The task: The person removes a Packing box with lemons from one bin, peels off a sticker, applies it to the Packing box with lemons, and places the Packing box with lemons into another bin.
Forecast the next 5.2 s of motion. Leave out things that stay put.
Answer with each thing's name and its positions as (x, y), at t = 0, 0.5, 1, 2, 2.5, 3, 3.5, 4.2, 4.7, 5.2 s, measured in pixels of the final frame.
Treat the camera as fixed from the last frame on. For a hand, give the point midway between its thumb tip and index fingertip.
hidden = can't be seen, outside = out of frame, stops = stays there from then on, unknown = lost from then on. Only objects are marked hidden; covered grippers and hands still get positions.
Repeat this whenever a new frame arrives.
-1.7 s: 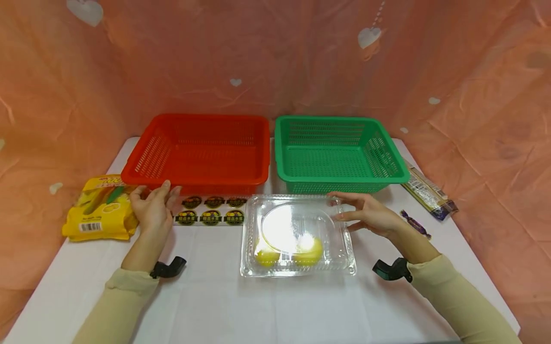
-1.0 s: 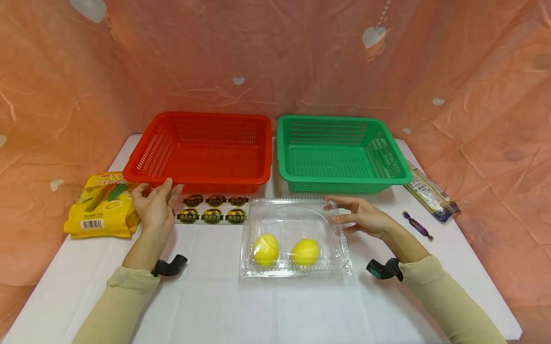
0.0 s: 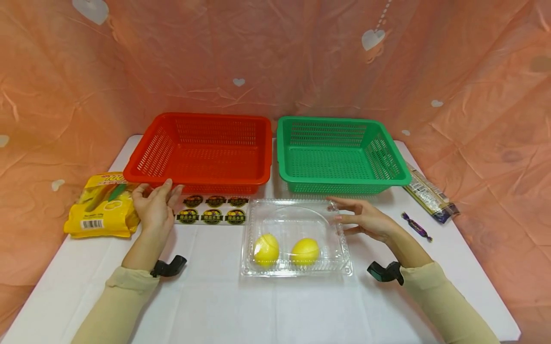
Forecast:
white sheet of round stickers: (202, 210) (202, 210) (205, 210) (241, 190) (278, 198) (275, 195) (302, 174) (296, 187) (287, 192) (204, 203)
round black and yellow sticker: (193, 201) (193, 201) (197, 201) (228, 177) (266, 192) (263, 185) (285, 171) (299, 166) (302, 174) (331, 175)
left hand: (156, 181) (153, 188) (159, 205) (167, 184) (234, 176) (245, 175) (270, 172) (284, 179) (275, 183) (171, 187)
right hand: (328, 209) (334, 208) (341, 207) (325, 178) (331, 183) (337, 167) (291, 177) (293, 181) (305, 173) (339, 172)

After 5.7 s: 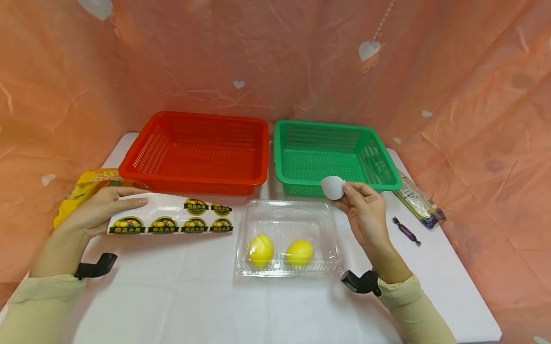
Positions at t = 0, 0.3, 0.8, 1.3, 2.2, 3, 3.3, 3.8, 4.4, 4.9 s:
white sheet of round stickers: (172, 214) (186, 213) (187, 242) stops
round black and yellow sticker: (333, 187) (332, 188) (330, 193) (328, 195) (306, 205) (302, 211) (301, 218) (297, 223) stops
left hand: (145, 199) (161, 191) (163, 184) (261, 203) (301, 205) (293, 210) (291, 216) (287, 220) stops
right hand: (341, 186) (340, 187) (338, 192) (335, 195) (305, 210) (310, 211) (309, 216) (303, 222) stops

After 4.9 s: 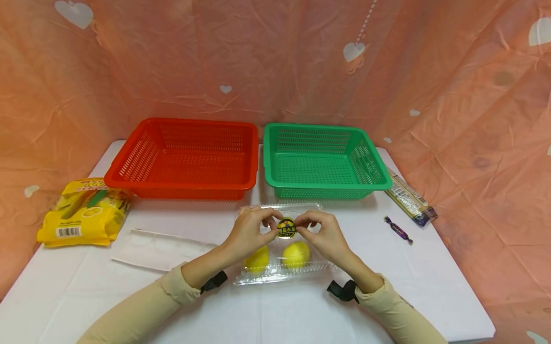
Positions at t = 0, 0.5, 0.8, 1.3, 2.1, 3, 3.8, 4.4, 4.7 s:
clear plastic box with two lemons: (285, 245) (285, 245) (285, 245) (285, 245) (285, 245) (284, 242) (288, 235) (329, 160) hidden
round black and yellow sticker: (287, 227) (287, 228) (285, 228) (286, 230) (285, 228) (285, 228) (286, 219) (329, 146) hidden
left hand: (277, 226) (278, 226) (277, 215) (275, 214) (246, 207) (242, 221) (242, 215) (286, 139) unknown
right hand: (291, 227) (288, 221) (288, 214) (290, 213) (348, 192) (371, 187) stops

